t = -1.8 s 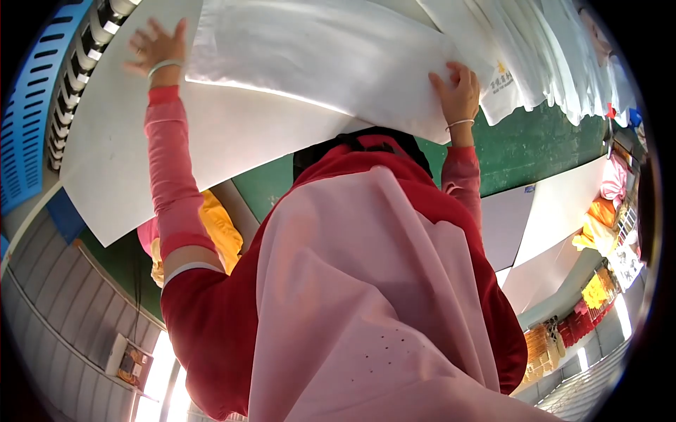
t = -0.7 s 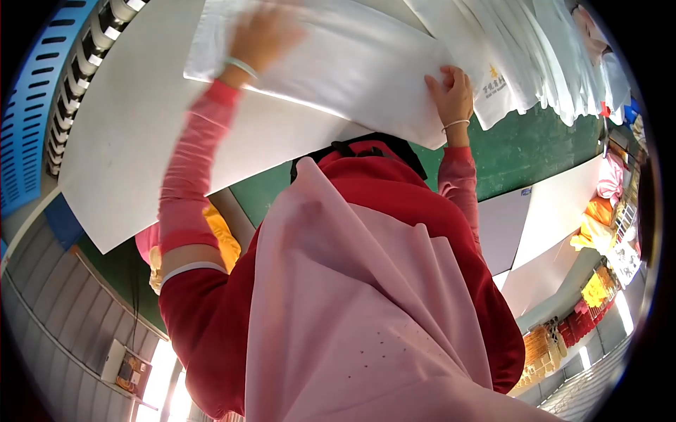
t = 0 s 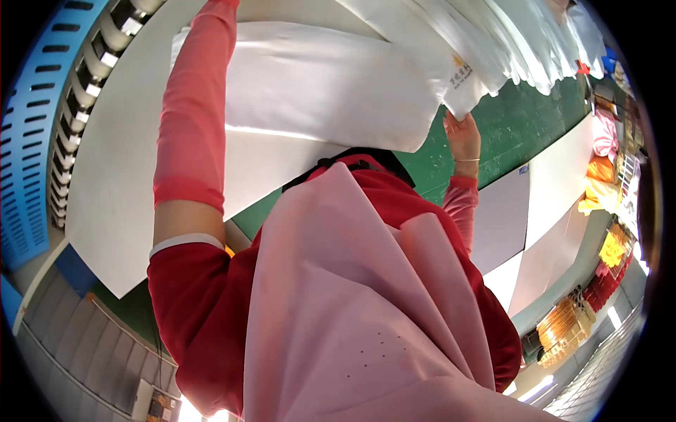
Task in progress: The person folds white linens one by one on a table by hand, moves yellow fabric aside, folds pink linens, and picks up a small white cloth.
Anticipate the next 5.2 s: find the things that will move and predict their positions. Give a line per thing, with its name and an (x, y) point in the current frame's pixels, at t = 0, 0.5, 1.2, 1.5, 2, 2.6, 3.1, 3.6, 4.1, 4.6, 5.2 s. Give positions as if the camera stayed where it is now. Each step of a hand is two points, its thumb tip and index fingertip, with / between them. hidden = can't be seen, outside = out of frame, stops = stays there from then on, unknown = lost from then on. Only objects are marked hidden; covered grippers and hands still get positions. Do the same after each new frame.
white pillowcase with gold logo: (418, 33) (421, 18) (299, 84) (303, 88) (313, 90) (313, 90) (313, 90) hidden hidden hidden hidden
plain white pillowcase: hidden hidden hidden hidden (400, 16) (411, 7) (479, 49) (312, 98) (314, 99) (350, 80) (350, 80)

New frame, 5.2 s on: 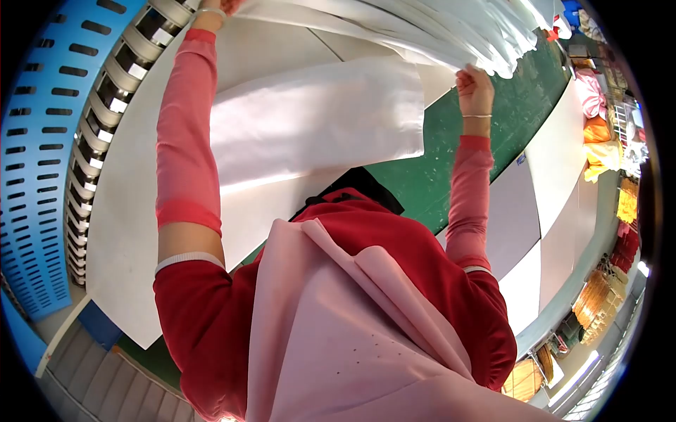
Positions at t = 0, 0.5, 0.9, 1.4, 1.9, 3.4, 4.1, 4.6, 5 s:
white pillowcase with small red label: (354, 23) (345, 54) (334, 44) (305, 105) (246, 179) (142, 180) stops
plain white pillowcase: hidden hidden hidden hidden hidden (403, 33) (365, 14) (375, 21) (287, 52)
left hand: outside (240, 57)/(228, 60) (157, 28)/(154, 20) (187, 119)/(187, 109) (57, 174)/(59, 156) (79, 285)/(73, 296) outside outside (105, 96)/(103, 86)
right hand: (471, 68)/(471, 68) (470, 102)/(464, 101) (519, 94)/(518, 82) (448, 104)/(438, 103) (479, 69)/(476, 47) (461, 79)/(464, 77) (485, 65)/(478, 64) (503, 69)/(499, 68) (499, 64)/(496, 60)

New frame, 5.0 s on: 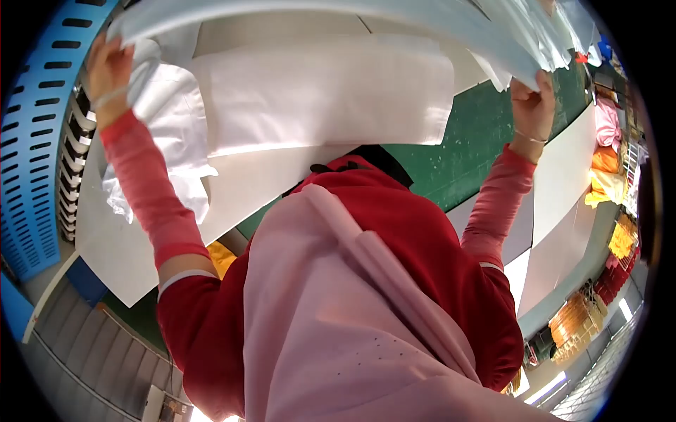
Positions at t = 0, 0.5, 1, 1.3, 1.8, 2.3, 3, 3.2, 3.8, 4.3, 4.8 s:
white pillowcase with small red label: (169, 132) (169, 132) (169, 132) (160, 168) (120, 177) (139, 155) stops
plain white pillowcase: (327, 11) (298, 91) (277, 107) (280, 98) (280, 98) (325, 80) (352, 78) (352, 78) (352, 78) hidden hidden
plain white pillowcase: hidden hidden hidden hidden hidden hidden outside outside (513, 11) (441, 86) (475, 79)
plain white pillowcase: hidden hidden hidden hidden hidden hidden hidden hidden hidden (495, 43) (451, 6)
left hand: (110, 43)/(109, 33) (151, 144)/(138, 113) (153, 150)/(129, 131) (132, 139)/(126, 134) (142, 139)/(131, 128) (212, 116)/(191, 112) outside outside outside (226, 99)/(216, 72) (243, 18)/(221, 4)
right hand: (540, 76)/(537, 72) (461, 114)/(467, 125) (406, 98)/(427, 75) (368, 90)/(380, 57) (411, 92)/(436, 72) (452, 107)/(452, 107) (503, 73)/(503, 75) (511, 70)/(511, 77) (563, 61)/(562, 62) (478, 95)/(489, 90) (511, 83)/(526, 81)

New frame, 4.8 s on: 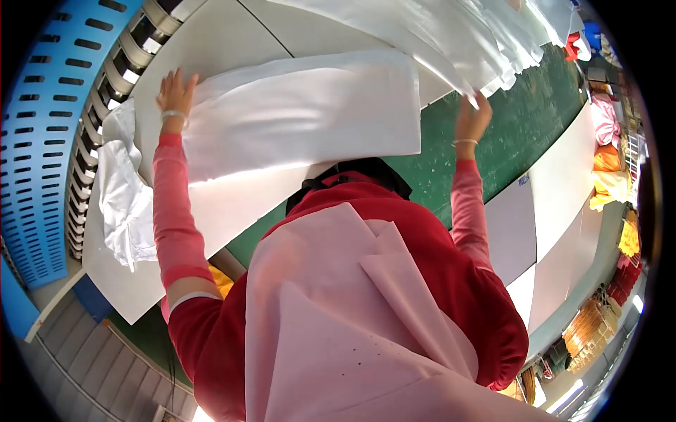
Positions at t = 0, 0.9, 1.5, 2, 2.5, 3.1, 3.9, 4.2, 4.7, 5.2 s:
plain white pillowcase: (391, 26) (306, 59) (308, 114) (308, 114) (308, 114) (308, 114) hidden hidden hidden hidden
white pillowcase with gold logo: hidden hidden (466, 35) (466, 35) (460, 24) (473, 35) (295, 118) (290, 120) (299, 115) (335, 81)
left hand: (198, 78)/(181, 65) (116, 104)/(113, 87) (245, 127)/(233, 97) (242, 42)/(236, 25) outside outside (190, 176)/(194, 171) (176, 164)/(181, 158) (200, 139)/(171, 129) (229, 108)/(197, 95)
right hand: (464, 96)/(482, 90) (511, 84)/(505, 81) (356, 116)/(362, 82) (486, 62)/(491, 52) (495, 57)/(499, 46) (548, 63)/(553, 55) (420, 151)/(407, 144) (416, 132)/(406, 120) (420, 94)/(439, 77) (448, 91)/(445, 91)

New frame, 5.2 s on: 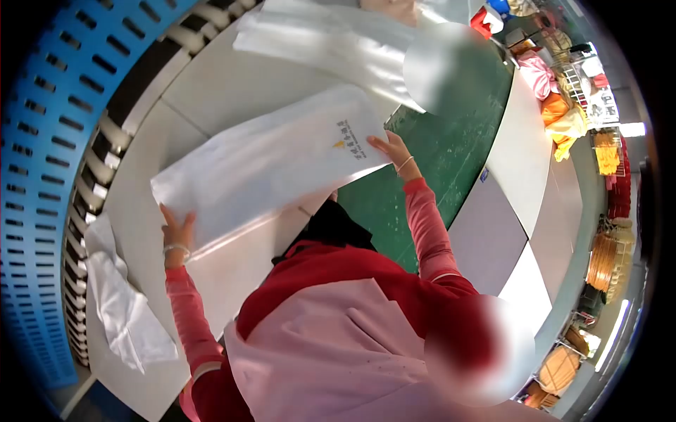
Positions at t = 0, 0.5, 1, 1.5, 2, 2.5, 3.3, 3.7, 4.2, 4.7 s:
white pillowcase with gold logo: (275, 164) (290, 152) (290, 152) (290, 152) (290, 152) (290, 152) hidden hidden hidden hidden
white pillowcase with gold logo: (327, 53) (327, 53) (342, 54) (328, 57) (324, 44) (327, 44) (277, 161) (283, 154) stops
white pillowcase with gold logo: hidden hidden hidden hidden hidden hidden (379, 54) (379, 54) (358, 50) (358, 43)
left hand: (191, 213)/(162, 205) (287, 54)/(293, 46) (274, 30)/(284, 24) (259, 34)/(261, 31) (259, 30)/(260, 25) (255, 22)/(255, 17) (196, 249)/(202, 244) (249, 171)/(243, 145) (213, 66)/(210, 59) (258, 24)/(258, 29)
right hand: (370, 138)/(369, 138) (384, 93)/(393, 71) (406, 72)/(407, 62) (407, 81)/(404, 69) (402, 76)/(400, 69) (390, 71)/(388, 58) (396, 134)/(379, 129) (326, 134)/(314, 110) (426, 90)/(424, 93) (449, 45)/(445, 38)

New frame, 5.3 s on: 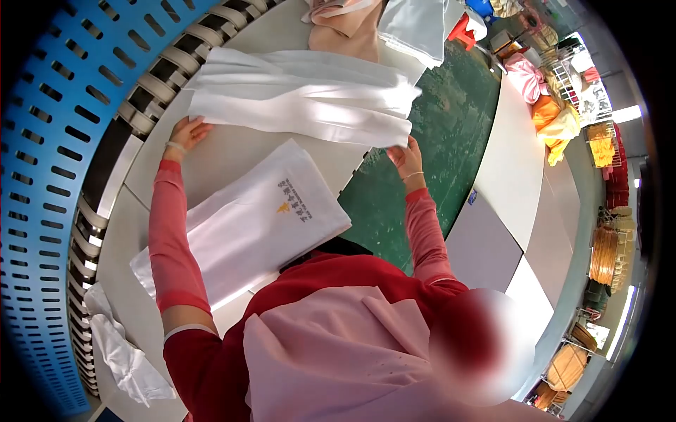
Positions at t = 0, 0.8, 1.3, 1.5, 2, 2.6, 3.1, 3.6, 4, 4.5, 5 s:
white pillowcase with gold logo: (301, 116) (231, 138) (238, 236) (243, 232) (243, 232) (243, 232) (243, 232) (243, 232) (243, 232) hidden hidden
plain white pillowcase: hidden (338, 146) (338, 146) (338, 146) (316, 109) (290, 102) (180, 229) (209, 271) (178, 267) (218, 266) (215, 272)
left hand: (200, 118)/(200, 118) (77, 229)/(80, 221) (160, 318)/(139, 314) (189, 274)/(167, 257) (143, 197)/(135, 192) (155, 111)/(157, 108) (88, 267)/(78, 252) (148, 297)/(142, 291) (89, 300)/(85, 293) (157, 312)/(156, 306) (162, 314)/(163, 308)
right hand: (401, 141)/(401, 136) (412, 85)/(397, 70) (337, 207)/(330, 192) (264, 246)/(244, 224) (399, 136)/(406, 137) (446, 100)/(440, 98) (383, 119)/(377, 110) (339, 177)/(342, 174) (333, 125)/(337, 111) (337, 208)/(343, 197) (330, 194)/(339, 198)

